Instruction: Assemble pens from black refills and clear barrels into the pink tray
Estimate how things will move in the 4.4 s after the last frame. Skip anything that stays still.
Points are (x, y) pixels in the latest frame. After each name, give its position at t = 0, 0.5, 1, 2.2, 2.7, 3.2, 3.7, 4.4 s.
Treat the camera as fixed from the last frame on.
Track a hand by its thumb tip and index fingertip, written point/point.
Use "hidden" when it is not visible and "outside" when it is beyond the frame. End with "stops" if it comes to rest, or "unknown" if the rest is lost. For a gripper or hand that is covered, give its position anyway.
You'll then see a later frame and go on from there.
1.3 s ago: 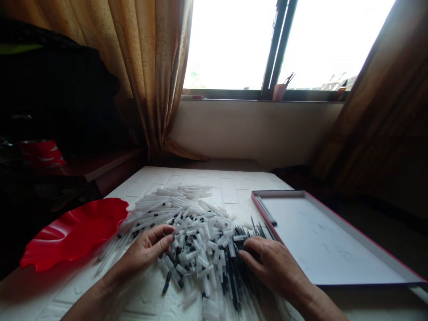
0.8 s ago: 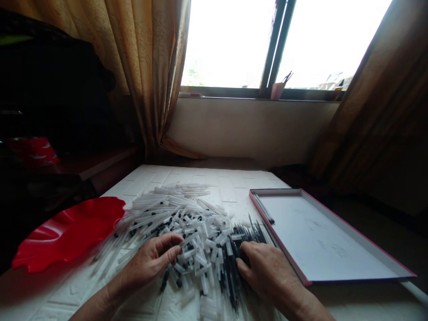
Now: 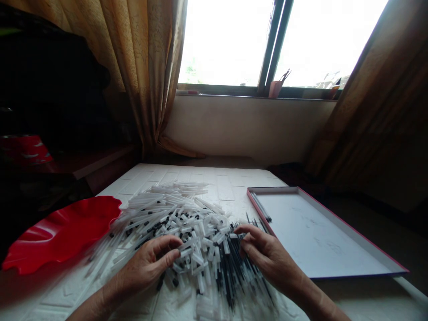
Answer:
clear pen barrel: (179, 252) (190, 258) (178, 249) (197, 260) (226, 265) (216, 278) hidden hidden
black pen refill: (246, 239) (257, 245) (258, 272) (252, 278) (231, 264) hidden hidden hidden
left hand: (182, 252)/(184, 251) (188, 262)/(192, 262) (178, 241)/(177, 240) (191, 263)/(188, 265) (196, 271)/(201, 271) (205, 293)/(203, 294) (217, 317)/outside (195, 267)/(197, 286)
right hand: (241, 242)/(232, 238) (244, 250)/(231, 248) (239, 270)/(227, 271) (235, 273)/(216, 254) (235, 265)/(229, 266) (240, 260)/(225, 257) (213, 308)/(202, 286) (241, 215)/(236, 215)

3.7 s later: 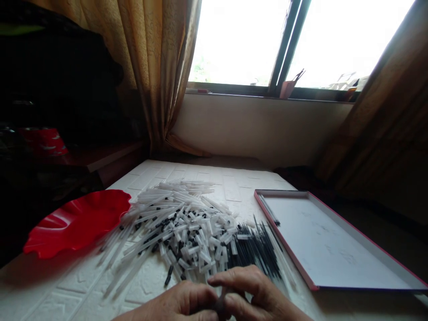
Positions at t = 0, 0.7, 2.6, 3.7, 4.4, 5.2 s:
clear pen barrel: hidden hidden (208, 269) (209, 279) (206, 276) (206, 275)
small black pen tip: hidden (247, 216) (222, 258) hidden (221, 268) (220, 266)
left hand: (230, 314)/outside (205, 264)/(204, 282) (210, 276)/(210, 291) (210, 286)/(204, 304) (211, 280)/(207, 298) (211, 280)/(208, 298)
right hand: (223, 306)/(210, 283) (249, 216)/(244, 216) (226, 263)/(217, 261) (222, 263)/(231, 288) (227, 268)/(225, 275) (227, 269)/(222, 273)

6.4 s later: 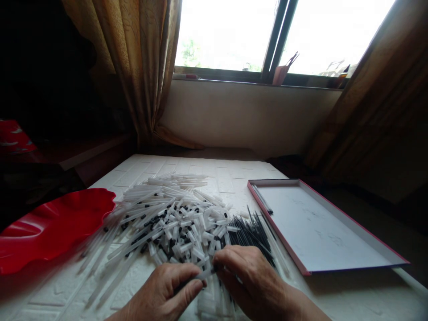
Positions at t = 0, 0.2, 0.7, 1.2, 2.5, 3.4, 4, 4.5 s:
clear pen barrel: (201, 276) (202, 277) (203, 281) (202, 278) (199, 262) (201, 265) (189, 263) (194, 262)
small black pen tip: (214, 267) hidden hidden hidden (213, 246) (217, 251) (207, 245) hidden
clear pen cap: hidden hidden hidden hidden hidden (223, 237) (211, 256) (233, 229)
left hand: (205, 281)/(199, 301) (206, 284)/(198, 305) (206, 289)/(199, 307) (200, 282)/(201, 290) (204, 270)/(204, 284) (203, 271)/(202, 287) (203, 267)/(200, 277) (198, 268)/(198, 266)
right hand: (222, 267)/(219, 279) (222, 270)/(224, 285) (217, 272)/(230, 291) (214, 268)/(232, 285) (222, 252)/(217, 236) (227, 240)/(229, 240) (214, 267)/(212, 268) (233, 231)/(233, 236)

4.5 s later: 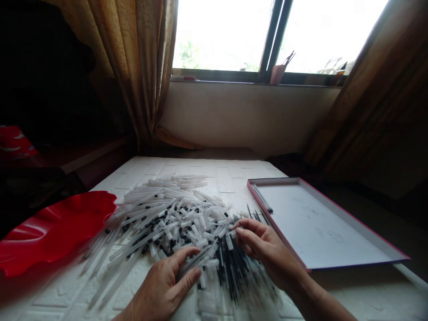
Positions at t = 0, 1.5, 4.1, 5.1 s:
clear pen barrel: (195, 261) (201, 266) (263, 199) (266, 200)
clear pen cap: (232, 228) (212, 260) hidden hidden
left hand: (199, 268)/(198, 266) (199, 275)/(197, 293) (183, 244)/(186, 252) (160, 233)/(174, 228)
right hand: (231, 229)/(232, 235) (210, 261)/(208, 263) (258, 189)/(259, 186) (238, 221)/(229, 217)

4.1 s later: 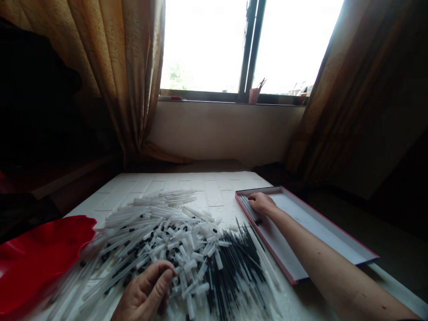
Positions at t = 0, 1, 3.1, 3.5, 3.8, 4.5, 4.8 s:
left hand: (170, 269)/(174, 278) (144, 260)/(160, 251) (135, 246)/(135, 245) (127, 254)/(130, 247) (138, 248)/(139, 245) (142, 266)/(141, 256) (138, 271)/(139, 261)
right hand: (246, 201)/(248, 197) (227, 237)/(218, 233) (220, 268)/(209, 264) unknown

